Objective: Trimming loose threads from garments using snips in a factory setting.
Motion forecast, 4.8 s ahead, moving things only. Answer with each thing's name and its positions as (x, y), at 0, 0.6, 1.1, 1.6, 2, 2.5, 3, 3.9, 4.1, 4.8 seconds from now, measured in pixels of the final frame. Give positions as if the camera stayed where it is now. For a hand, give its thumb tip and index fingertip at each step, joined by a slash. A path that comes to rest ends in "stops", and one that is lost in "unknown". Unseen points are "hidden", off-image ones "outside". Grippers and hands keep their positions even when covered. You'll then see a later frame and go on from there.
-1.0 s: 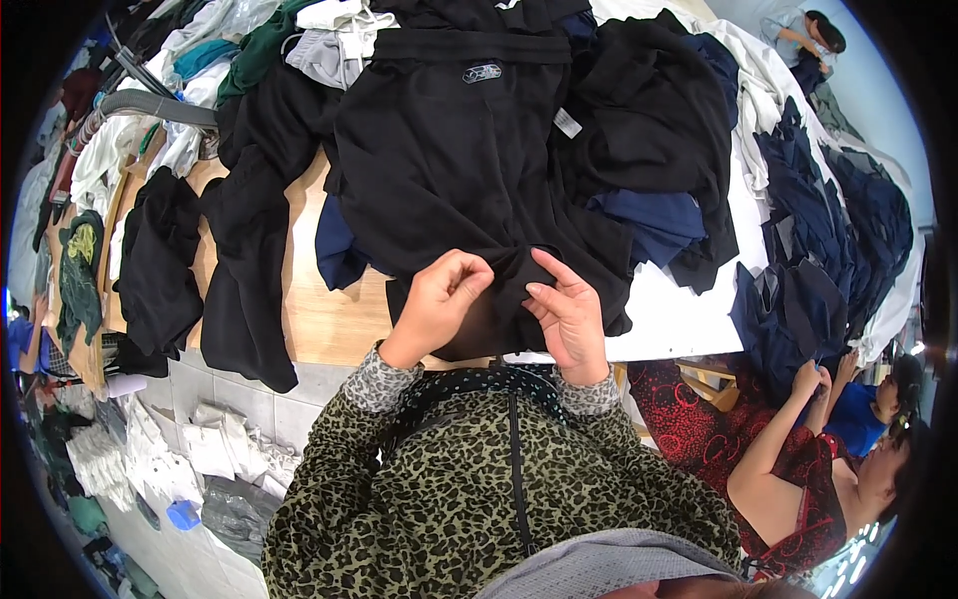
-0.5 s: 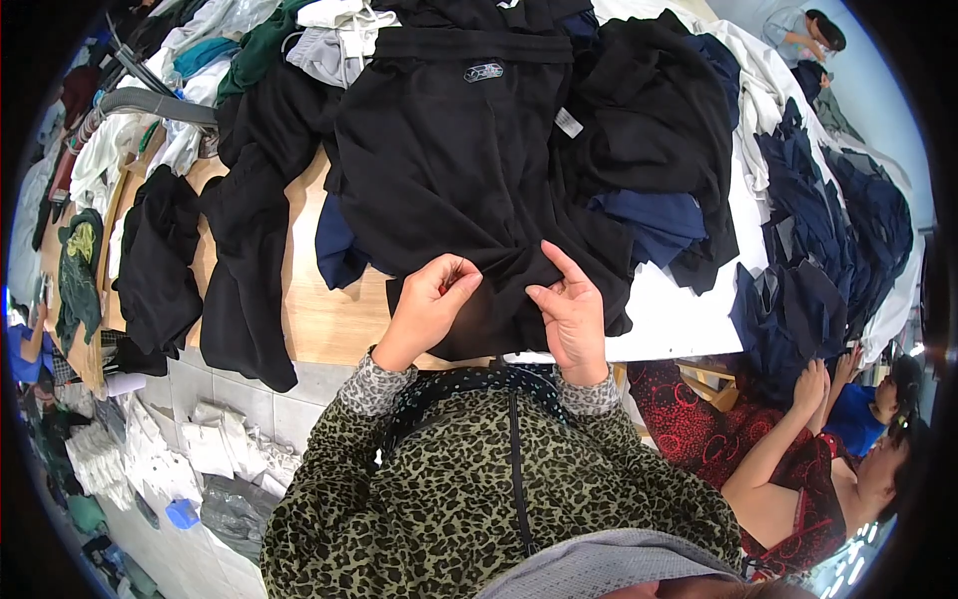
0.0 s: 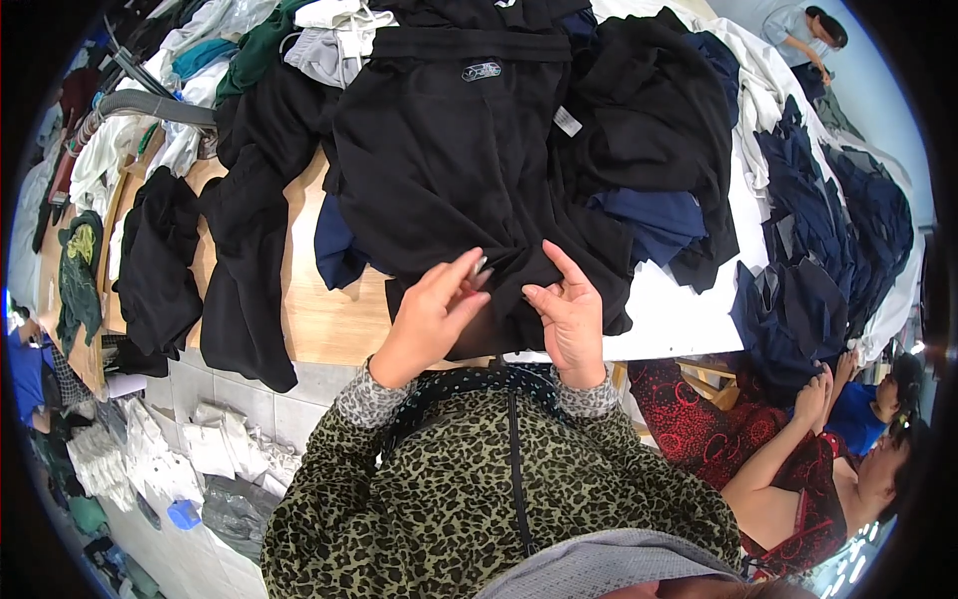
small metal thread snips: (476, 271) (498, 292) (490, 287) (480, 289) (491, 277) (483, 285) (230, 336) (356, 323) (485, 325) (486, 339)
left hand: (483, 298)/(478, 251) (493, 310)/(492, 279) (487, 306)/(483, 271) (510, 301)/(504, 268) (516, 295)/(509, 288) (497, 291)/(488, 245) (241, 308)/(243, 301) (384, 307)/(377, 297) (504, 332)/(489, 300) (497, 318)/(500, 311)
right hand: (526, 290)/(543, 245) (524, 290)/(545, 245) (524, 291)/(546, 244) (545, 280)/(551, 238) (534, 296)/(566, 236) (545, 317)/(564, 248) (541, 306)/(535, 264) (581, 296)/(574, 294) (577, 278)/(561, 266) (617, 293)/(626, 292)

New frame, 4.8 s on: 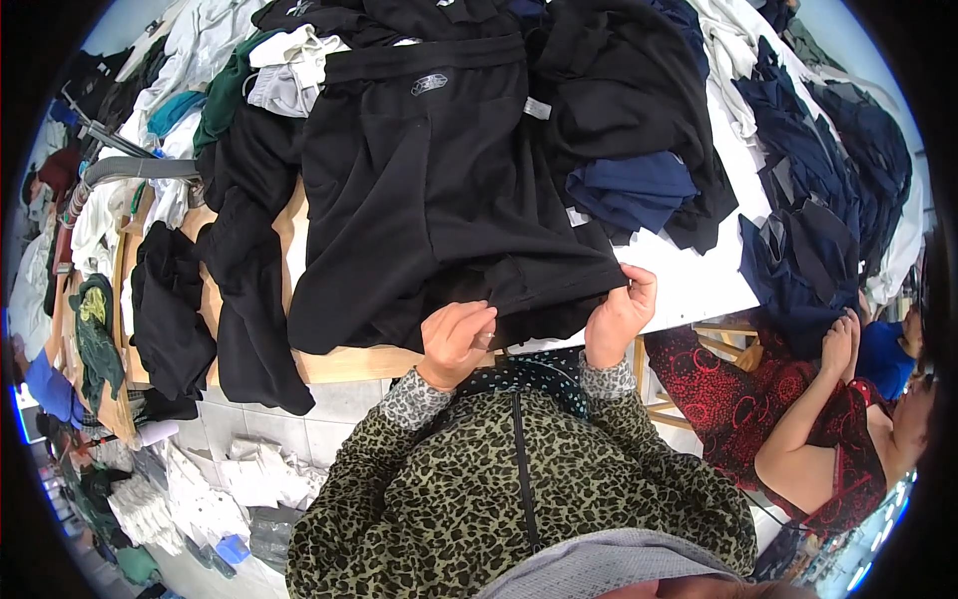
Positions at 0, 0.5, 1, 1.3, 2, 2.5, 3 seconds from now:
small metal thread snips: (482, 338) hidden hidden hidden (469, 290) hidden hidden
left hand: (490, 315)/(490, 308) (480, 316)/(482, 310) (480, 316)/(482, 306) (484, 318)/(485, 306) (489, 293)/(491, 300) (495, 306)/(494, 316) (494, 307)/(494, 315)
right hand: (612, 270)/(621, 268) (599, 273)/(607, 271) (573, 280)/(577, 267) (540, 304)/(536, 276) (553, 258)/(548, 245) (552, 266)/(552, 243) (553, 268)/(550, 250)

